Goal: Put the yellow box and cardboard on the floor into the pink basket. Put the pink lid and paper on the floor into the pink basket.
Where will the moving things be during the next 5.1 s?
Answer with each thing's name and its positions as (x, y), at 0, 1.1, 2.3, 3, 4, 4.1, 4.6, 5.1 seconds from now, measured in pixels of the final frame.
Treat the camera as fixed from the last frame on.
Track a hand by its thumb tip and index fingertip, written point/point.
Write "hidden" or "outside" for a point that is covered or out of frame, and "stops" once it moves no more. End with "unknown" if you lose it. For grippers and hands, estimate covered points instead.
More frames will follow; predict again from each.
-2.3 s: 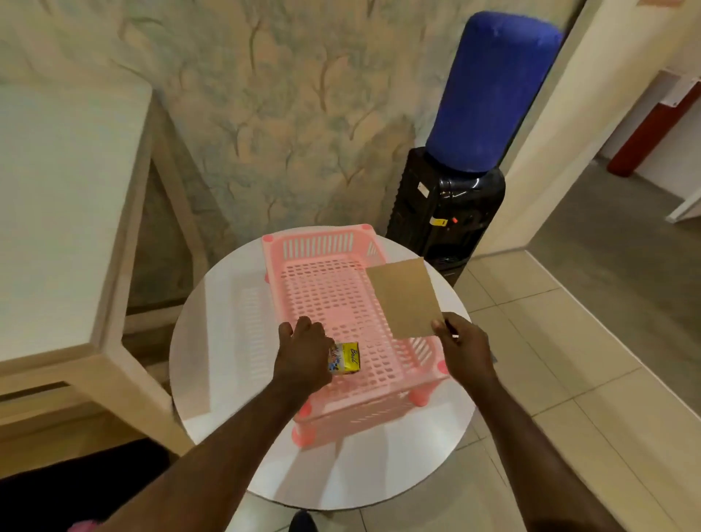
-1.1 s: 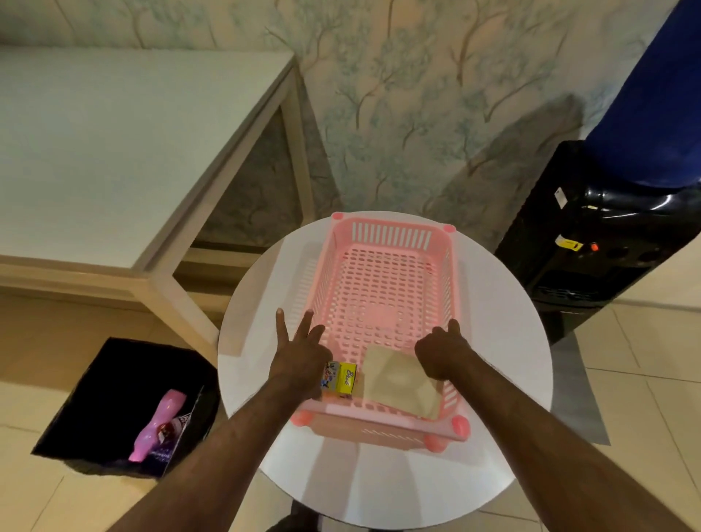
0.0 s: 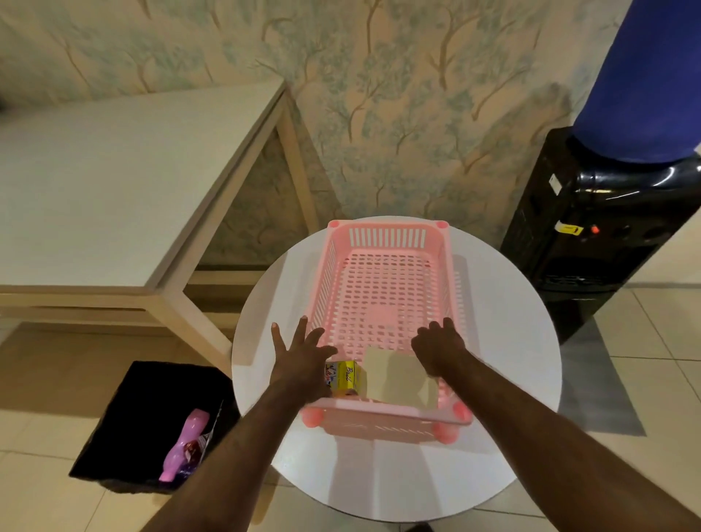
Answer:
left hand: (335, 387)/(336, 345) outside outside outside outside outside outside outside
right hand: (429, 349)/(421, 341) outside outside outside outside outside outside outside

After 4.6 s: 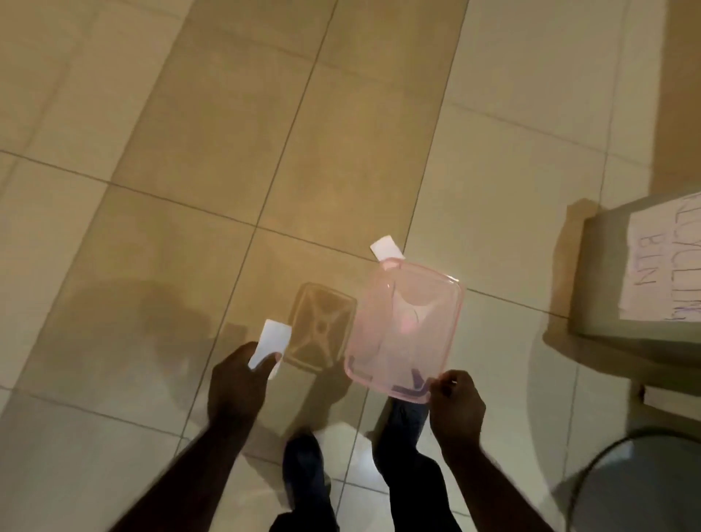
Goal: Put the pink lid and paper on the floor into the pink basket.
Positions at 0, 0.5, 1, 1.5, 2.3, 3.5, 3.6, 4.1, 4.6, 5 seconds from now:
translucent pink lid: (405, 327) outside hidden hidden hidden hidden hidden hidden hidden hidden
small white paper: (271, 347) outside hidden hidden hidden hidden hidden hidden hidden hidden
left hand: (274, 348)/(267, 348) outside unknown
right hand: (439, 385)/(444, 390) outside unknown

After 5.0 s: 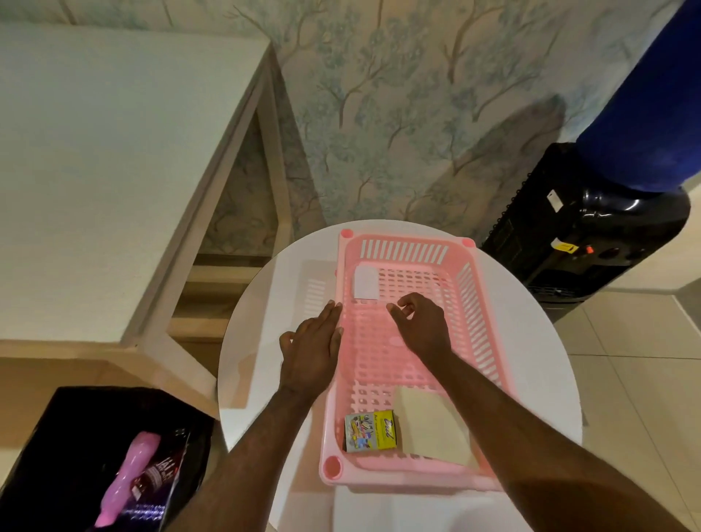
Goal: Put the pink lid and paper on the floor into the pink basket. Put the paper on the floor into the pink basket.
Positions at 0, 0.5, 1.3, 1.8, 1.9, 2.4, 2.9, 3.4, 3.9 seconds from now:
left hand: (341, 327)/(338, 305) (338, 450)/(323, 402) outside outside outside outside outside outside outside
right hand: (391, 307)/(400, 309) (411, 428)/(409, 403) outside outside outside outside outside outside outside

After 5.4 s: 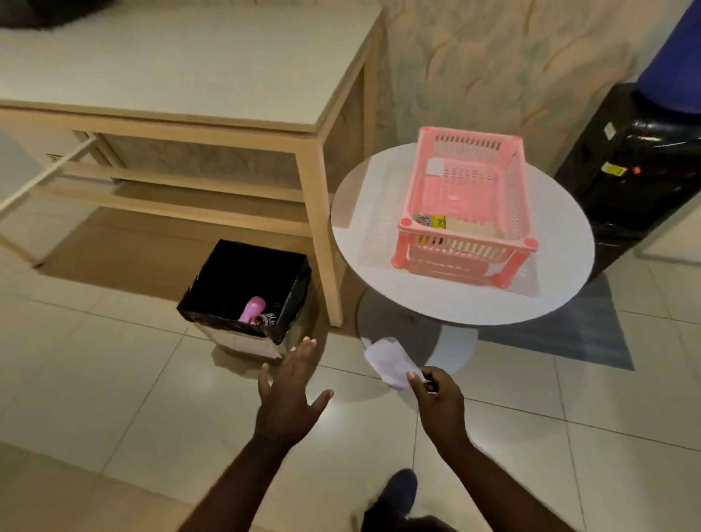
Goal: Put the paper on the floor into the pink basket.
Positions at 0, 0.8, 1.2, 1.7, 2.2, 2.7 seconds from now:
white paper with torn edge: (393, 363) (504, 276) (508, 211) (496, 147) (473, 158) (467, 156)
left hand: (335, 389)/(315, 339) (434, 266)/(423, 221) (427, 205)/(414, 181) (422, 186)/(418, 172) (417, 188)/(418, 173) (416, 189)/(418, 174)
right hand: (415, 374)/(416, 379) (518, 292)/(513, 292) (521, 225)/(517, 225) (506, 162)/(502, 167) (471, 168)/(478, 170) (465, 163)/(475, 171)

